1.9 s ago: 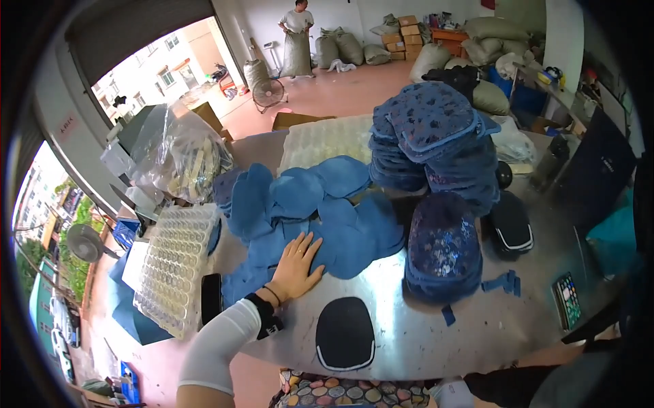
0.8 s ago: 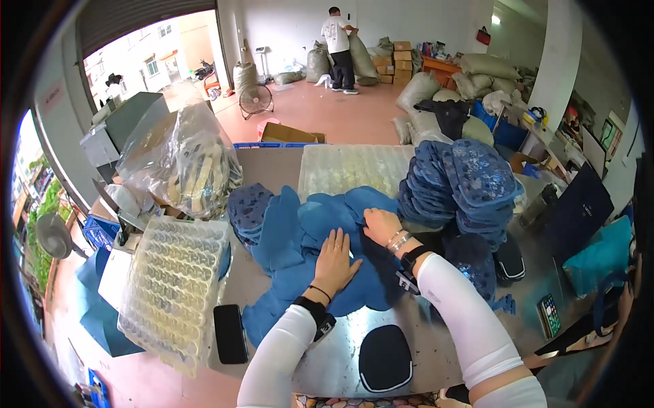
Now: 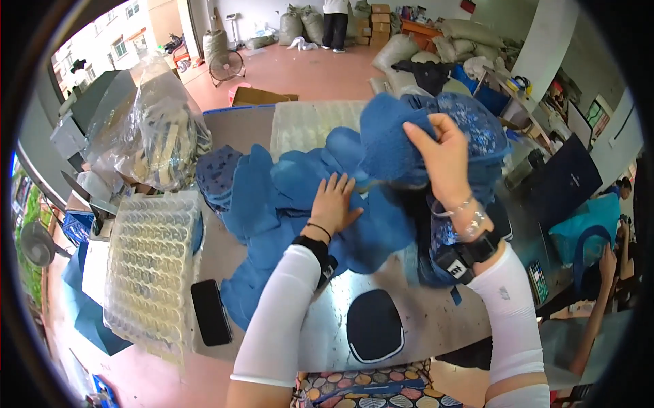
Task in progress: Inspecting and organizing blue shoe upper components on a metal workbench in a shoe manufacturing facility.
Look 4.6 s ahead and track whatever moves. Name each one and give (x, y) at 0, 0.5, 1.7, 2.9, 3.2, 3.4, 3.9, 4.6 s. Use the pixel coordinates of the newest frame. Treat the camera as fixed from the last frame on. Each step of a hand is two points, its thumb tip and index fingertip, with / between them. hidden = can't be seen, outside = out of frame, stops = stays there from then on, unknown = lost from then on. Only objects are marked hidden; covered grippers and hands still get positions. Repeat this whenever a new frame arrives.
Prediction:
blue fabric lining piece: (393, 138) (432, 322) (380, 329) stops
left hand: (360, 209)/(351, 180) (376, 352)/(379, 317) (370, 344)/(355, 314) (366, 342)/(354, 312) (367, 340)/(364, 317) (367, 341)/(363, 318) (362, 354)/(348, 326) (360, 359)/(352, 333)
right hand: (407, 128)/(413, 123) (444, 311)/(434, 303) (391, 321)/(400, 321) (390, 319)/(400, 320) (389, 319)/(399, 319) (389, 318)/(399, 320) (401, 339)/(405, 319) (402, 346)/(407, 321)

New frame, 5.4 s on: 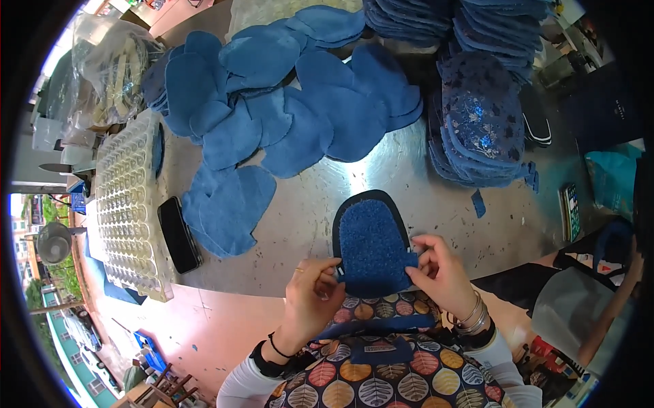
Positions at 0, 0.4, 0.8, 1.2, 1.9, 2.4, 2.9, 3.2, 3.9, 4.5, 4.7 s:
black shoe upper with floral reverse: (371, 237) (371, 237) (371, 237) (371, 237) (371, 237) (371, 237) (376, 236) (375, 234) (352, 241) (340, 216) (342, 215)
blue fabric lining piece: (373, 248) (373, 248) (372, 248) (372, 249) (382, 249) (376, 245) (379, 247) (378, 248) (357, 253) (352, 237) (350, 232)
left hand: (338, 285)/(335, 260) (337, 286)/(341, 258) (338, 285)/(341, 259) (339, 286)/(341, 259) (390, 256)/(374, 207) (377, 300)/(380, 255) (380, 280)/(355, 215) (382, 250)/(360, 189) (371, 247)/(350, 192) (367, 246)/(347, 187) (368, 244)/(347, 186)
right hand: (410, 272)/(417, 241) (408, 274)/(414, 248) (407, 275)/(414, 248) (406, 274)/(414, 248) (405, 272)/(414, 245) (420, 243)/(419, 220) (384, 208)/(387, 193) (378, 202)/(384, 197) (359, 210)/(364, 203) (347, 222)/(354, 207) (351, 209)/(357, 201)

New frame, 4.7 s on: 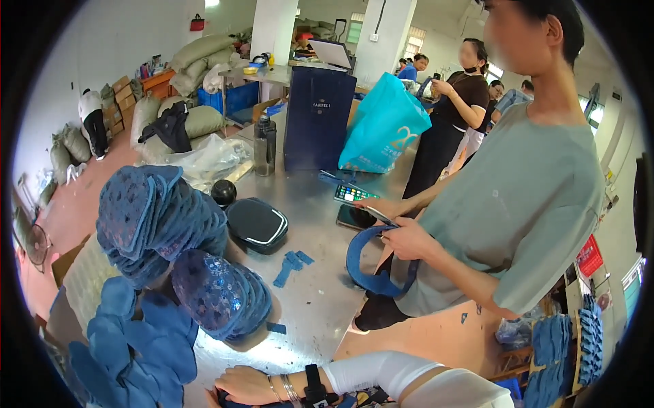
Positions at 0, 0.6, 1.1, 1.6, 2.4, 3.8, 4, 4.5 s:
black shoe upper with floral reverse: (235, 401) (233, 400) (244, 402) (249, 403) (245, 401) (211, 290) stops
left hand: (257, 406)/(209, 390) outside/(230, 405) outside/(233, 398) (269, 395)/(227, 377) (237, 397)/(212, 385) (246, 398)/(228, 387) (247, 399)/(229, 389) (239, 392)/(219, 381)
right hand: (229, 397)/(227, 390) (228, 396)/(223, 387) (230, 392)/(228, 383) (225, 371)/(217, 367) outside/(257, 397) (260, 233)/(261, 216) (262, 242)/(264, 227) (268, 226)/(268, 219)

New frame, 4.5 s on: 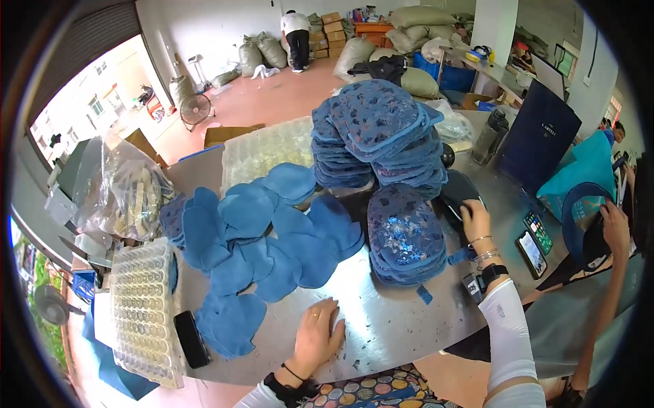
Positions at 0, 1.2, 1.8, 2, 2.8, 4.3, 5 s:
black shoe upper with floral reverse: (460, 196) (340, 338) stops
blue fabric lining piece: (290, 182) (290, 182) (290, 182) (292, 182) (296, 203) (345, 353) (343, 344)
blue fabric lining piece: (239, 322) (250, 323) (226, 326) (223, 338) stops
left hand: (341, 324)/(335, 304) (237, 328)/(224, 325) (260, 333)/(234, 309) (260, 335)/(228, 317) (287, 218)/(288, 225) (334, 363)/(323, 339) (332, 356)/(317, 330)
right hand: (465, 208)/(467, 202) (268, 345)/(268, 338) (278, 265)/(277, 255) (300, 201)/(298, 193) (310, 183)/(314, 188) (358, 349)/(368, 348) (355, 336)/(367, 335)

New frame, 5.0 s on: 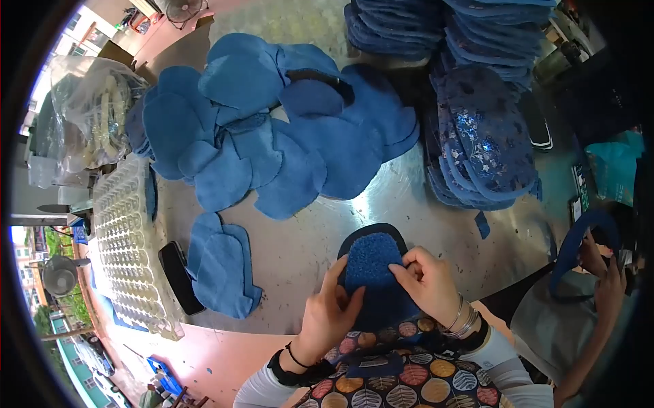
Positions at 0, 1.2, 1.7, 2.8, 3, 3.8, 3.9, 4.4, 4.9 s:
black shoe upper with floral reverse: (375, 263) (375, 263) (375, 263) (375, 263) (375, 263) (375, 263) (374, 264) (398, 254) (493, 137)
black shoe upper with floral reverse: (535, 122) (535, 122) (535, 122) (535, 122) (535, 122) (535, 122) (535, 122) (535, 122) (527, 111)
left hand: (359, 292)/(343, 258) (353, 311)/(330, 272) (350, 308)/(329, 274) (348, 311)/(332, 277) (368, 308)/(360, 270) (379, 337)/(368, 296) (382, 334)/(361, 288) (346, 289)/(355, 270) (316, 196)/(313, 174)
right hand: (392, 269)/(406, 268) (391, 265)/(405, 263) (410, 298)/(417, 261) (416, 296)/(424, 267) (416, 294)/(422, 266) (433, 277)/(431, 251) (421, 275)/(406, 262) (444, 249)/(445, 223) (519, 127)/(525, 117)

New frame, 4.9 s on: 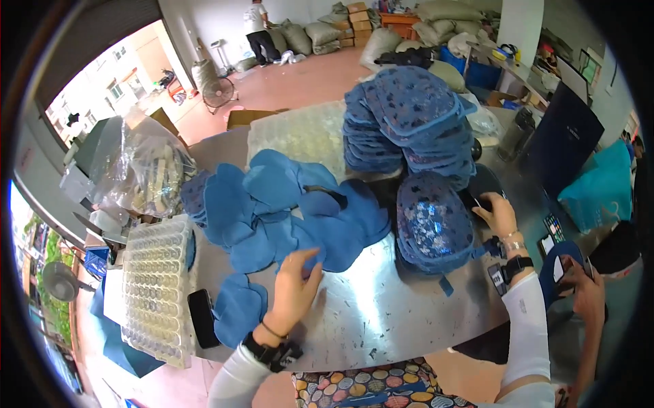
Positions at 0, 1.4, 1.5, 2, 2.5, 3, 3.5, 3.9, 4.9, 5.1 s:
black shoe upper with floral reverse: (484, 190) (355, 331) (355, 331) (355, 331) (355, 331) (356, 329) (361, 323) stops
blue fabric lining piece: (316, 177) (347, 192) (344, 194) (371, 210) (395, 242) (463, 254) (354, 357) (367, 340) (364, 335) (364, 334)
blue fabric lining piece: hidden hidden hidden (344, 242) (321, 239) (276, 254) stops
left hand: (319, 266)/(318, 252) (332, 224)/(335, 199) (318, 211)/(313, 190) (323, 207)/(342, 207) (307, 210)/(300, 221) (375, 341)/(359, 304) (352, 355)/(364, 337) (350, 357)/(345, 347) (348, 351)/(335, 334) (348, 351)/(335, 335)
right hand: (479, 205)/(485, 194) (361, 188)/(352, 195) (365, 199)/(356, 205) (397, 202)/(380, 193) (442, 246)/(427, 237) (496, 250)/(483, 232) (383, 356)/(378, 324) (384, 338)/(392, 337) (379, 331)/(392, 331) (379, 332)/(392, 331)

